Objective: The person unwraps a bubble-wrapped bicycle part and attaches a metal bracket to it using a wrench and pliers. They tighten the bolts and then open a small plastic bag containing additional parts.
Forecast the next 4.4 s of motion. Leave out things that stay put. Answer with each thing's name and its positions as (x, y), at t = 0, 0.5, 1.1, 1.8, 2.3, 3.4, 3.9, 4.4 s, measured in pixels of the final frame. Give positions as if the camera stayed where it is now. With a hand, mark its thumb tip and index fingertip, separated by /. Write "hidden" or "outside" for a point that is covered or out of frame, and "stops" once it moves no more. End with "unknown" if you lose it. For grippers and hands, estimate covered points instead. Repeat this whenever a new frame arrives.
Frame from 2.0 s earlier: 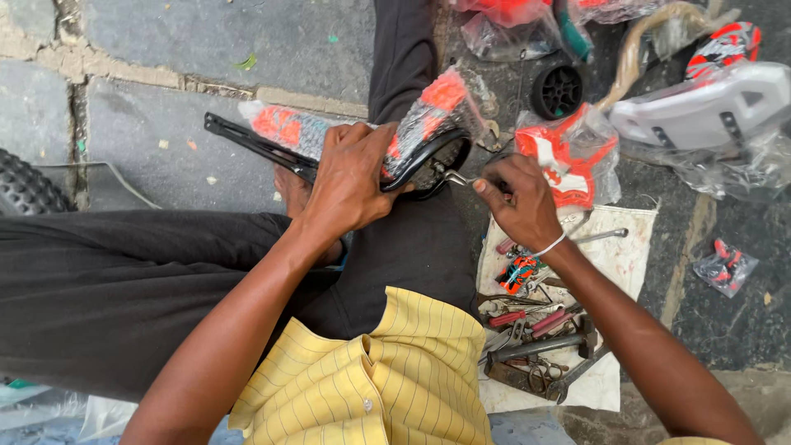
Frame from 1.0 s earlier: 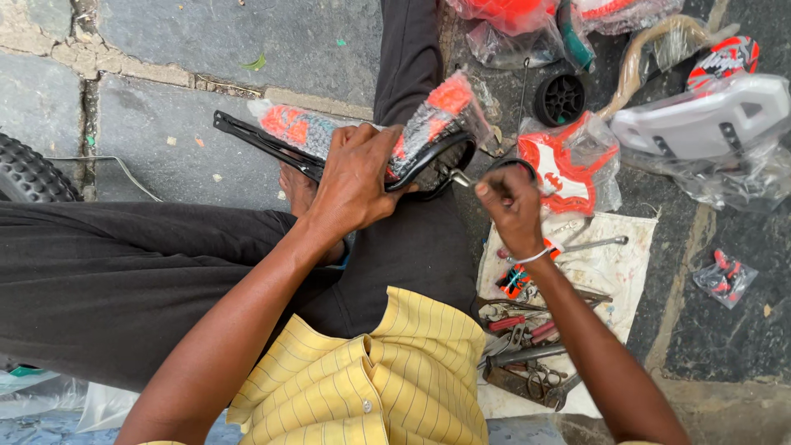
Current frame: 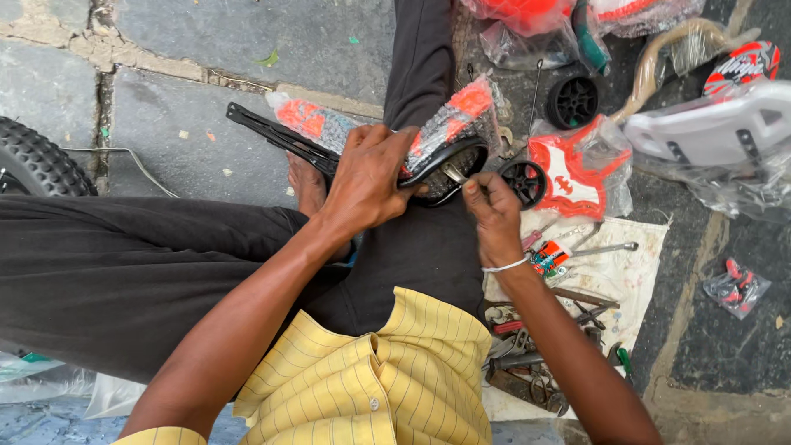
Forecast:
bubble-wrapped bicycle carrier seat with black frame: (377, 146) (377, 168) outside outside outside outside outside outside
steel offset ring wrench: (461, 178) (545, 256) hidden hidden hidden hidden hidden hidden
left hand: (423, 194)/(415, 129) (344, 176)/(367, 128) unknown
right hand: (465, 180)/(463, 185) (551, 247)/(547, 249) (680, 152)/(685, 135) outside (341, 1)/(345, 6) outside outside/(423, 18) outside/(377, 27)

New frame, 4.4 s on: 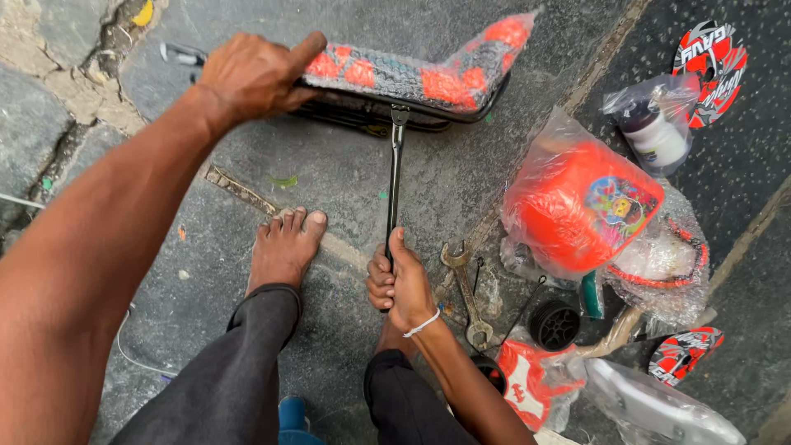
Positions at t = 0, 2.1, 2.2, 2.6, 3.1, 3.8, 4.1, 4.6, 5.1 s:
bubble-wrapped bicycle carrier seat with black frame: (389, 84) (503, 272) stops
orange bat-logo plate in clear plastic bag: (538, 383) (538, 383) (538, 383) (538, 383) (538, 383) (519, 346) (600, 318) outside outside
left hand: (320, 103)/(312, 57) (363, 132)/(362, 79) unknown
right hand: (406, 228)/(390, 268) (410, 297)/(403, 295) (409, 302)/(403, 301) (415, 306)/(407, 309) (471, 289)/(469, 289) (559, 352)/(571, 358) (643, 342)/(647, 339) outside outside

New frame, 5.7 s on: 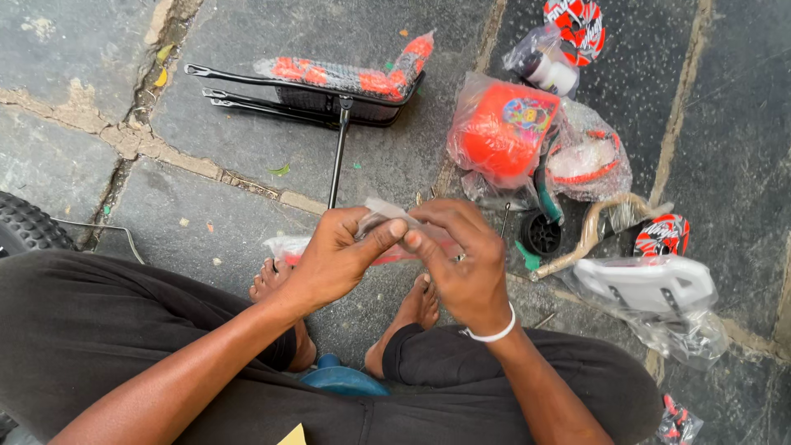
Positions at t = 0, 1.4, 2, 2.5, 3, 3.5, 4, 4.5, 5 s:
orange bat-logo plate in clear plastic bag: (371, 245) (386, 238) (376, 228) (374, 222) (382, 220) (474, 176) (449, 210) (419, 235) (419, 252)
left hand: (398, 228)/(408, 234) (385, 217)/(387, 221) (351, 173)/(358, 180) (346, 157)/(343, 167) (359, 151)/(351, 139) (419, 263)/(409, 204) (403, 209)/(410, 203) (410, 219)/(417, 218) (394, 200)/(399, 211)
right hand: (421, 235)/(427, 217) (443, 250)/(408, 234) (442, 250)/(424, 241) (445, 244)/(443, 242) (455, 229)/(449, 231) (465, 199)/(452, 198) (482, 200)/(490, 188) (438, 219)/(446, 207) (446, 220)/(464, 182)

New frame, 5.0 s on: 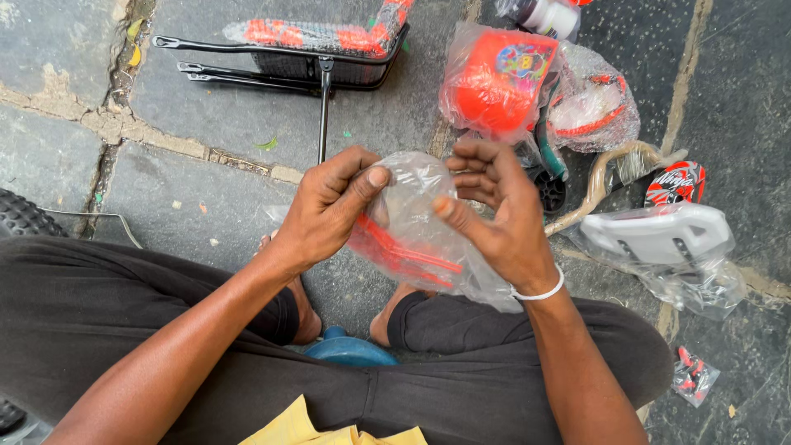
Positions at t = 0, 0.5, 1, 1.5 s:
orange bat-logo plate in clear plastic bag: (410, 235) (391, 234) (393, 244) (378, 201)
left hand: (381, 179)/(390, 191) (368, 155)/(370, 170) (386, 175)/(380, 181) (330, 135)/(331, 149)
right hand: (437, 200)/(457, 157) (459, 184)/(472, 169) (455, 173)/(460, 174) (435, 202)/(443, 188)

